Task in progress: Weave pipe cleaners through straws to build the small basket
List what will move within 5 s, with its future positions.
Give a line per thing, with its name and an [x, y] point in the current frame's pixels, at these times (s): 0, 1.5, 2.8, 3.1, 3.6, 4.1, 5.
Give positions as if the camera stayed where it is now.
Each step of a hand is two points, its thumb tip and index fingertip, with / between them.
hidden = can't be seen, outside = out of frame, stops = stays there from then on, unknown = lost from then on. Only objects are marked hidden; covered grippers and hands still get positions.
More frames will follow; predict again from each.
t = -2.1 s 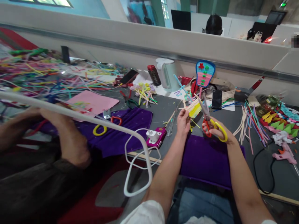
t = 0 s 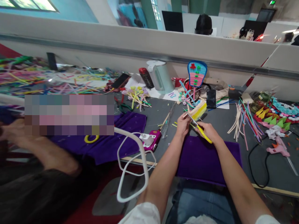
yellow and cream woven pipe cleaner basket: [198, 111] [205, 119] [206, 122] [206, 125] [207, 124] [206, 124] [204, 125]
scissors with yellow and red handles: [199, 128] [210, 136] stops
left hand: [193, 116]/[190, 112] [195, 117]/[196, 114] [196, 117]/[196, 116] [198, 119]/[197, 118] [200, 120]/[199, 116] [199, 120]/[197, 115] [196, 119]/[195, 117]
right hand: [196, 129]/[194, 126] [218, 112]/[216, 114] [216, 116]/[216, 118] [216, 117]/[215, 119] [216, 117]/[215, 119] [214, 119]/[213, 120] [213, 120]/[212, 120]

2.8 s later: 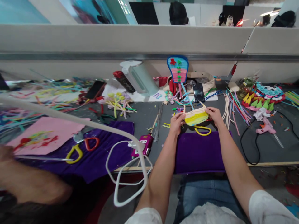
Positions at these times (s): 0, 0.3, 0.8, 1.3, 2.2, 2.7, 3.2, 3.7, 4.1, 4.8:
yellow and cream woven pipe cleaner basket: [196, 117] [196, 120] [197, 119] [196, 119] [195, 120] [194, 122] stops
left hand: [185, 114]/[185, 113] [187, 115]/[187, 114] [189, 116]/[188, 112] [188, 116]/[186, 111] [186, 115]/[185, 113] [186, 115]/[184, 114] [190, 118]/[187, 115] [191, 118]/[187, 116] [191, 118]/[187, 116] [187, 115]/[189, 115]
right hand: [205, 109]/[205, 111] [205, 110]/[204, 112] [205, 110]/[205, 112] [203, 112]/[203, 114] [202, 114]/[202, 114] [200, 114]/[199, 115] [197, 118]/[198, 117] [193, 118]/[197, 118] [192, 118]/[197, 117] [200, 112]/[199, 114]

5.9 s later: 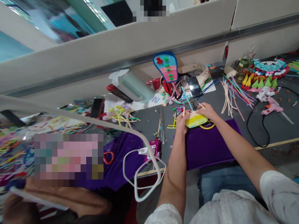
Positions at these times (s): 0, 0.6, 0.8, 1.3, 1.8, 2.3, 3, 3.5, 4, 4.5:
yellow and cream woven pipe cleaner basket: [196, 119] [196, 120] [196, 120] [196, 117] [196, 116] [192, 112] [192, 112] [192, 112] stops
cream pipe cleaner: hidden hidden hidden hidden hidden hidden [224, 83] [221, 87] [201, 98] [199, 98]
left hand: [191, 113]/[189, 111] [193, 115]/[189, 112] [192, 114]/[188, 113] [192, 114]/[189, 113] [188, 111]/[188, 111] [178, 108]/[184, 107] [178, 107]/[184, 105] [179, 107]/[184, 105] [179, 106]/[185, 104] [184, 107]/[186, 106]
right hand: [196, 112]/[198, 109] [195, 113]/[197, 109] [196, 113]/[197, 109] [199, 106]/[198, 108] [202, 106]/[201, 105] [225, 98]/[226, 98] [227, 89]/[226, 86] [229, 82]/[228, 86] [208, 94]/[208, 95] [207, 95]/[208, 95]

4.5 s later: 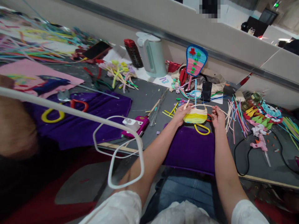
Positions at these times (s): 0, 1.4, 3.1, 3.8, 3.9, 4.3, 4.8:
cream pipe cleaner: [208, 106] [210, 110] [202, 107] [202, 107] [202, 107] [203, 107] [208, 106]
left hand: [192, 106]/[193, 105] [194, 108]/[195, 108] [190, 104]/[192, 105] [191, 106]/[191, 105] [191, 107]/[191, 106] [191, 107]/[189, 107] [196, 113]/[193, 107]
right hand: [216, 107]/[216, 107] [209, 107]/[211, 107] [206, 110]/[207, 111] [209, 109]/[210, 109] [209, 109]/[211, 109] [210, 109]/[211, 109] [212, 108]/[213, 108]

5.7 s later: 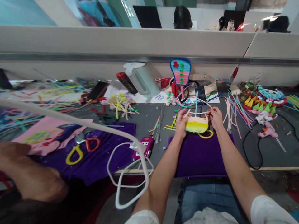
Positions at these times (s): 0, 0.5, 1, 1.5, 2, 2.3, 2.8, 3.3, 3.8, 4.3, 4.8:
yellow and cream woven pipe cleaner basket: [197, 124] [198, 126] [198, 126] [199, 126] [197, 127] [197, 128] [197, 128] [197, 128] [198, 131] stops
cream pipe cleaner: [207, 110] [201, 112] [201, 114] [201, 118] [194, 120] [195, 117] stops
left hand: [189, 116]/[186, 109] [189, 119]/[191, 115] [188, 120]/[191, 119] [190, 120]/[192, 120] [190, 117]/[190, 116] [195, 118]/[195, 115] [193, 117]/[193, 116] [195, 117]/[195, 117] [196, 119]/[194, 119] [198, 121]/[198, 122] [193, 118]/[193, 120]
right hand: [210, 108]/[212, 109] [203, 115]/[203, 113] [207, 116]/[204, 115] [207, 116]/[203, 113] [198, 120]/[193, 118] [195, 120]/[193, 121] [197, 115]/[196, 115] [196, 115]/[194, 115] [197, 116]/[196, 116] [197, 117]/[195, 115] [201, 111]/[201, 113]

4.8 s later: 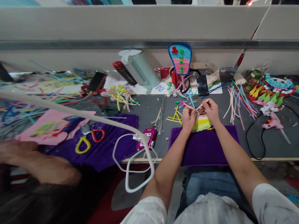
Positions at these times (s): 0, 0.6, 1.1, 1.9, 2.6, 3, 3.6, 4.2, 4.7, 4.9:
yellow and cream woven pipe cleaner basket: [202, 123] [206, 116] [206, 118] [204, 116] [202, 110] stops
cream pipe cleaner: [197, 109] [203, 103] [202, 106] [200, 107] [200, 103] [199, 103] [200, 103] stops
left hand: [195, 109]/[194, 111] [200, 103]/[199, 103] [200, 105]/[200, 105] [191, 104]/[191, 105] [190, 101]/[188, 103] [188, 101]/[186, 104] [190, 101]/[187, 104] [197, 104]/[193, 104] stops
right hand: [203, 102]/[203, 104] [214, 97]/[213, 100] [210, 99]/[209, 103] [214, 98]/[214, 102] [221, 97]/[221, 100] [210, 100]/[210, 99] [210, 101]/[210, 102] stops

